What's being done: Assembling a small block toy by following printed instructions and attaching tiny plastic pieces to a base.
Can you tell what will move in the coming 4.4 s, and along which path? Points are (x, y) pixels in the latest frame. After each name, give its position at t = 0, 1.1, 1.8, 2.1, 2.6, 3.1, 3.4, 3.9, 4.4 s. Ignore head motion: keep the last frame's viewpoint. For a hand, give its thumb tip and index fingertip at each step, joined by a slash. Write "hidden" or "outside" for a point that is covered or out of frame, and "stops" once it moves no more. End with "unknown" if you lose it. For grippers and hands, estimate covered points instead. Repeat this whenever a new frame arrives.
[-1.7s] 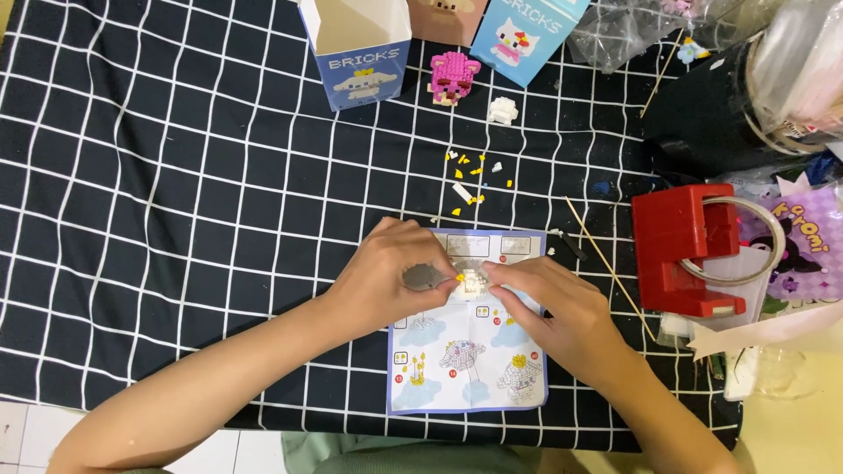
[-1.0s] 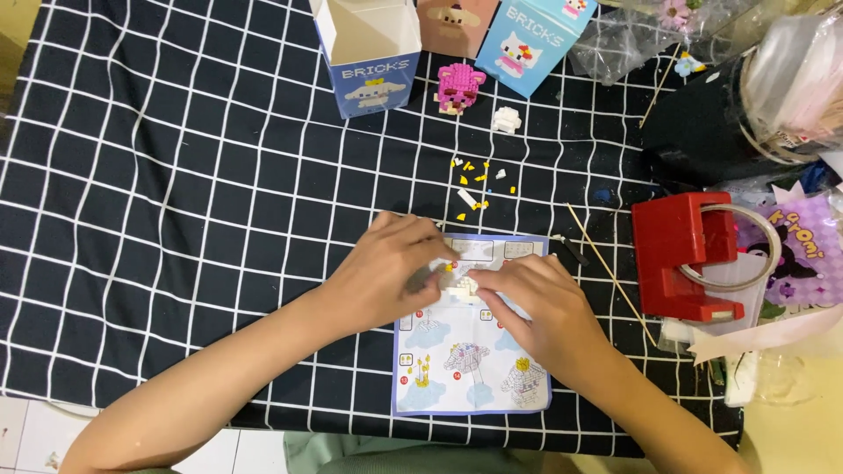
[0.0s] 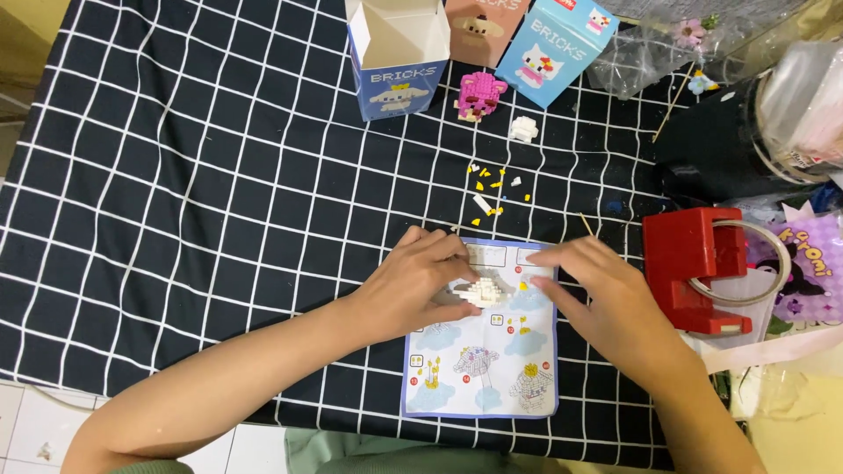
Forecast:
white block figure head: (482, 292) (485, 292) (482, 297) (483, 298) (482, 300) (485, 311) (490, 308) (496, 300) (445, 204)
small yellow brick: (523, 286) (546, 291) (504, 298) (506, 298) (504, 298) (504, 311) (509, 309) (512, 297) (454, 194)
left hand: (473, 311)/(470, 281) (483, 311)/(490, 277) (486, 315)/(498, 284) (484, 314)/(496, 289) (482, 316)/(495, 292) (475, 325)/(489, 304) (486, 330)/(501, 299) (495, 323)/(507, 283) (455, 228)/(446, 191)
right hand: (539, 285)/(526, 271) (546, 292)/(553, 273) (508, 313)/(518, 292) (510, 311)/(523, 289) (509, 312)/(526, 282) (508, 326)/(520, 302) (515, 323)/(523, 301) (542, 284)/(537, 274) (470, 287)/(463, 273)

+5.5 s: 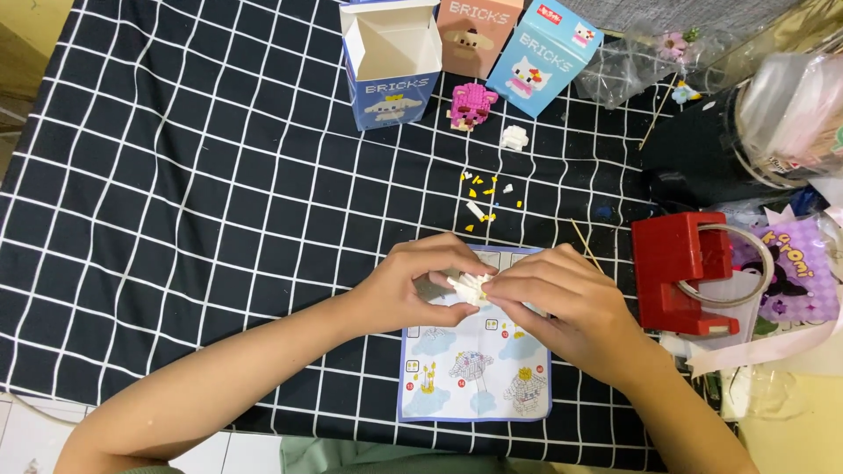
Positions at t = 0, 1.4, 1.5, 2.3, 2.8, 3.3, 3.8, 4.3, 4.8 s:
white block figure head: (470, 287) (474, 314) (474, 313) (475, 307) (476, 286) (480, 304) (481, 293) (479, 283) (470, 264)
small yellow brick: hidden (489, 321) (489, 321) (492, 311) (492, 290) (496, 311) (496, 299) (493, 288) (483, 275)
left hand: (472, 309)/(492, 274) (472, 334)/(485, 318) (473, 337)/(486, 320) (474, 331)/(487, 303) (473, 311)/(491, 275) (475, 320)/(489, 298) (478, 309)/(493, 285) (476, 297)/(488, 267) (479, 299)/(481, 254)
right hand: (494, 307)/(487, 293) (496, 324)/(482, 315) (498, 326)/(487, 318) (496, 317)/(493, 308) (506, 302)/(495, 284) (505, 309)/(495, 297) (506, 298)/(496, 294) (505, 290)/(499, 284) (497, 275)/(484, 265)

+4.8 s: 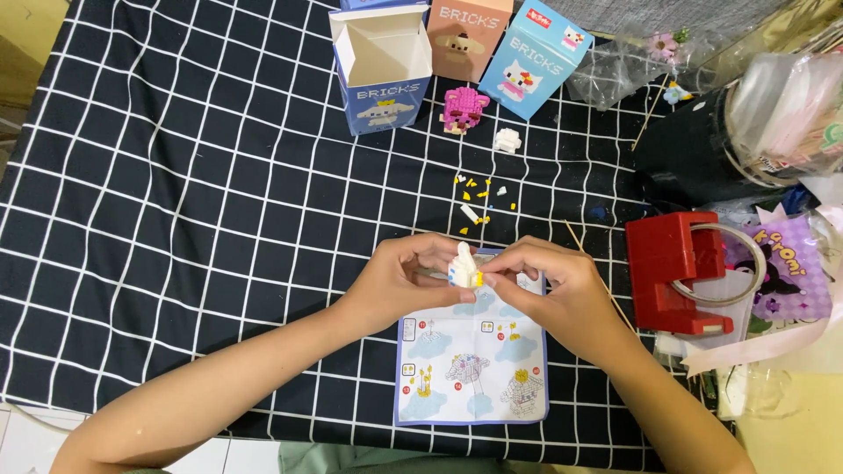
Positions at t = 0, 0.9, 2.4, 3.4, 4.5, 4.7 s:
white block figure head: (464, 267) (459, 257) (439, 229) (448, 248) (444, 238) (443, 237)
small yellow brick: (477, 279) (467, 273) (443, 243) hidden hidden hidden
small yellow brick: (466, 196) (466, 196) hidden hidden (455, 256) (456, 255)
left hand: (473, 303)/(475, 257) (465, 286)/(469, 229) (452, 252)/(443, 209) (457, 275)/(466, 225) (452, 268)/(448, 220) (452, 269)/(448, 221)
right hand: (491, 278)/(478, 269) (474, 278)/(474, 254) (476, 204)/(470, 203) (476, 269)/(458, 276) (467, 261)/(472, 244) (466, 261)/(474, 241)

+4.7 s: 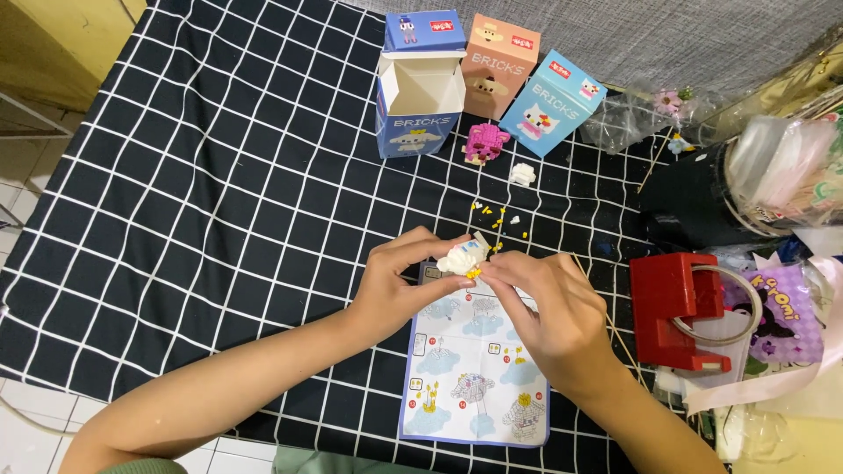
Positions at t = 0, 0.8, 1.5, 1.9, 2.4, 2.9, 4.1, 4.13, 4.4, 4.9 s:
white block figure head: (464, 257) (465, 251) (436, 215) (439, 213) (435, 208) (432, 207) (466, 237) stops
small yellow brick: hidden (469, 261) (439, 221) (441, 216) (432, 207) (428, 206) hidden hidden hidden hidden
left hand: (470, 287)/(469, 242) (457, 270)/(463, 264) (435, 223)/(452, 218) (434, 215)/(454, 218) (418, 204)/(444, 219) (415, 200)/(439, 227) (457, 247)/(475, 234) (457, 247)/(476, 233) (460, 250)/(475, 230) (458, 256)/(468, 223)
right hand: (485, 279)/(494, 261) (522, 226)/(521, 201) (499, 228)/(489, 213) (516, 223)/(505, 216) (541, 233)/(534, 231) (486, 263)/(484, 262) (481, 252)/(475, 245) stops

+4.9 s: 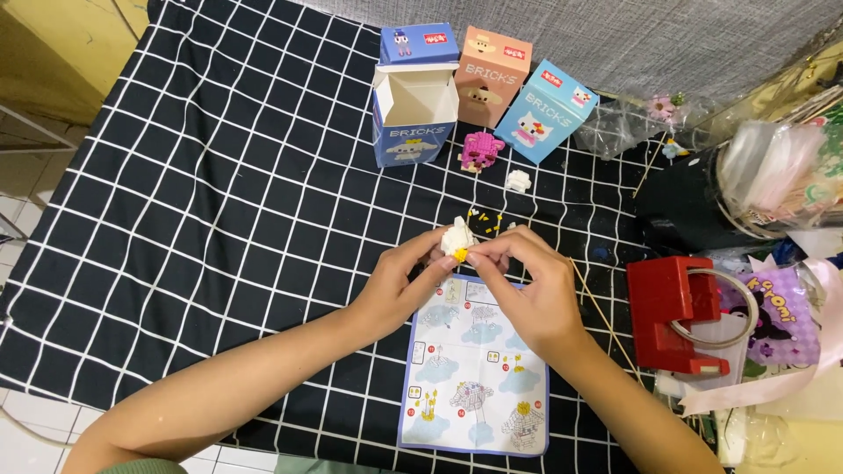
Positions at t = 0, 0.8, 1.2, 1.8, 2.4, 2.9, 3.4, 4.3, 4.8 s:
white block figure head: (457, 241) (464, 252) (465, 257) (473, 259) (437, 229) (441, 239) (444, 245) (444, 246) (451, 254)
small yellow brick: (462, 253) (460, 254) (459, 257) (478, 258) (436, 231) hidden hidden hidden hidden
left hand: (453, 260)/(463, 227) (450, 253)/(480, 249) (447, 256)/(475, 253) (457, 265)/(474, 246) (437, 235)/(441, 211) (444, 250)/(446, 223) (453, 255)/(449, 230) (451, 257)/(453, 231) (456, 260)/(462, 234)
right hand: (473, 256)/(467, 249) (495, 245)/(492, 212) (472, 298)/(471, 232) (489, 274)/(472, 248) (531, 243)/(522, 240) (498, 253)/(496, 252) (505, 255)/(503, 257) (512, 306)/(514, 304) (512, 305)/(514, 308)

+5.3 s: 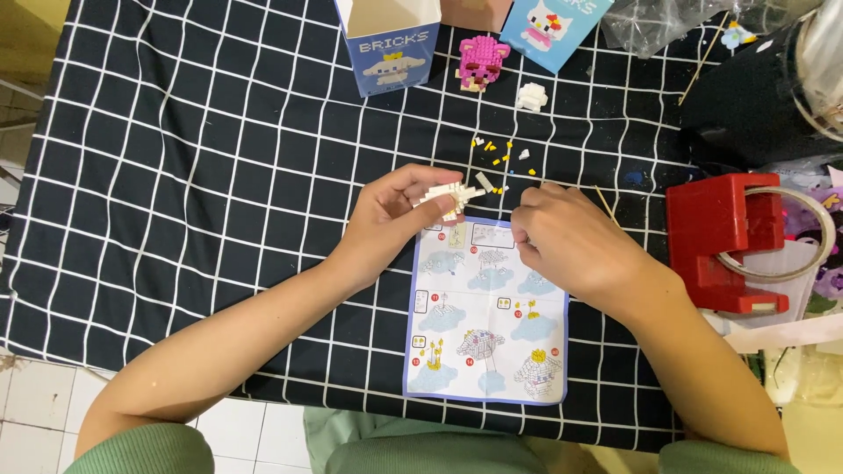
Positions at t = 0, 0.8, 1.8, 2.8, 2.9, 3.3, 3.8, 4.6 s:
white block figure head: (448, 199) (455, 193) (445, 197) (459, 198) (460, 199) (461, 202) (462, 208) (461, 209)
small yellow brick: hidden (454, 200) hidden (465, 209) (466, 212) (467, 215) stops
left hand: (453, 201)/(462, 174) (467, 222)/(468, 171) (455, 212)/(461, 178) (461, 226)/(466, 172) (463, 228)/(469, 175) (466, 233)/(469, 180) (469, 236)/(466, 188) (469, 243)/(466, 193)
right hand: (526, 244)/(531, 249) (520, 229)/(518, 227) (565, 210)/(567, 210) (540, 221)/(530, 214) (531, 224)/(524, 220) (522, 231)/(513, 224) (514, 234)/(504, 225) (483, 235)/(484, 232)

